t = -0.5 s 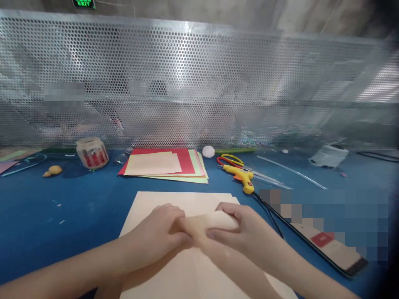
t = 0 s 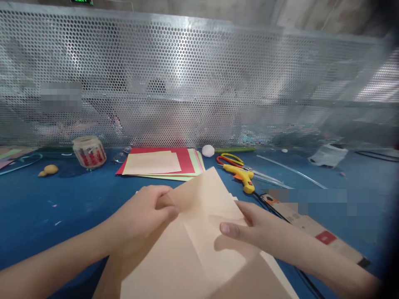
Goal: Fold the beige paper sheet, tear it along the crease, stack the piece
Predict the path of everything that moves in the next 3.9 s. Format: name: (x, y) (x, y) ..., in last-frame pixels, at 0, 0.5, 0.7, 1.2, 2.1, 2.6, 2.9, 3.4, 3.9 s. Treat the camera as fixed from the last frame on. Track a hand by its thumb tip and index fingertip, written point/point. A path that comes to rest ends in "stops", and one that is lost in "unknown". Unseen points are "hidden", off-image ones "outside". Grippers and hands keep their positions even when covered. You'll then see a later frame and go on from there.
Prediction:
beige paper sheet: (203, 233) (195, 202) (198, 213) (200, 237) (204, 250) (204, 256) stops
left hand: (177, 209)/(176, 212) (177, 177)/(172, 189) (190, 193)/(182, 203) (191, 222)/(193, 202) (180, 237)/(174, 239) (178, 242)/(184, 238) (182, 247)/(188, 241) (182, 244)/(184, 244) (180, 243)/(182, 244)
right hand: (214, 226)/(207, 220) (222, 207)/(220, 196) (211, 217)/(207, 191) (221, 192)/(215, 181) (212, 207)/(218, 224) (209, 213)/(208, 219) (213, 205)/(210, 218) (214, 203)/(212, 220) (213, 205)/(209, 217)

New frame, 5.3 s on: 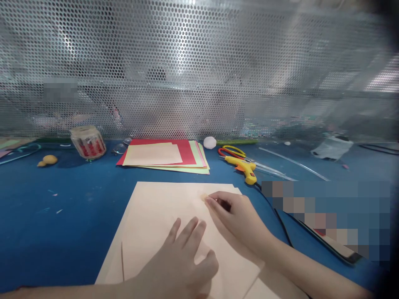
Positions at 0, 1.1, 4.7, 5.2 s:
beige paper sheet: (206, 253) (200, 262) hidden hidden
left hand: (203, 282)/(210, 258) (213, 281)/(212, 260) unknown
right hand: (208, 197)/(206, 211) (202, 292)/(206, 269) unknown

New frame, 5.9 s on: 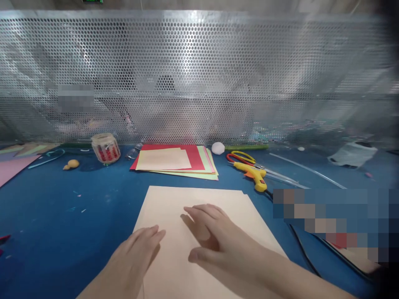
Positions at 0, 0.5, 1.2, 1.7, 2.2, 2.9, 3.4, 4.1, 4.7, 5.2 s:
beige paper sheet: (181, 262) (186, 257) (202, 244) (182, 236) (201, 245) (194, 250) (189, 250) stops
left hand: outside/(165, 241) (154, 247)/(150, 206) (182, 197)/(172, 190) (163, 159)/(153, 170) (181, 208)/(179, 194) (192, 262)/(183, 202) (182, 224)/(182, 205) (180, 224)/(181, 207) (177, 233)/(185, 215) (185, 266)/(184, 214)
right hand: (189, 256)/(183, 212) (207, 216)/(209, 220) (212, 209)/(211, 207) (225, 205)/(212, 201) (219, 201)/(218, 194) (225, 207)/(222, 184) (230, 219)/(223, 211) (232, 218)/(224, 211) (234, 220)/(230, 218) (239, 223)/(237, 225)

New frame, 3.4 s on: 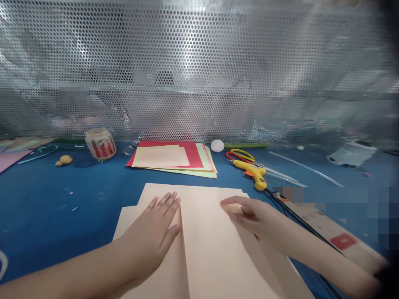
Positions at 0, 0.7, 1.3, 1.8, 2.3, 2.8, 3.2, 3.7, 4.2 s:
beige paper sheet: (186, 251) (184, 251) (185, 252) (185, 252) (186, 251) (188, 252) (185, 249) (195, 248) (198, 249)
left hand: (178, 223)/(179, 203) (176, 224)/(178, 205) (173, 233)/(182, 214) (181, 268)/(180, 212) (180, 276)/(182, 218) outside/(185, 225) (175, 267)/(184, 209) outside/(191, 226) outside/(193, 229)
right hand: (229, 218)/(221, 210) (231, 218)/(222, 209) (233, 220)/(229, 217) (238, 223)/(236, 224) (242, 223)/(237, 225) (238, 229)/(240, 228) (236, 230)/(238, 226) (242, 228)/(245, 222) (255, 240)/(251, 229)

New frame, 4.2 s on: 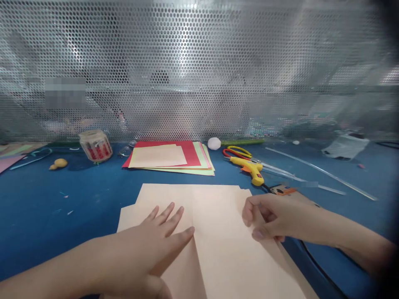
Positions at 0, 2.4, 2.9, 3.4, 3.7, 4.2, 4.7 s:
beige paper sheet: (197, 248) (167, 244) (167, 245) (167, 245) (167, 247) (167, 251) (166, 254)
beige paper half-sheet: hidden hidden hidden hidden (242, 201) (202, 131) (192, 162)
left hand: outside/(191, 228) outside/(219, 280) outside/(220, 282) outside/(224, 297) outside/(224, 297) outside/(206, 240) outside/(185, 223)

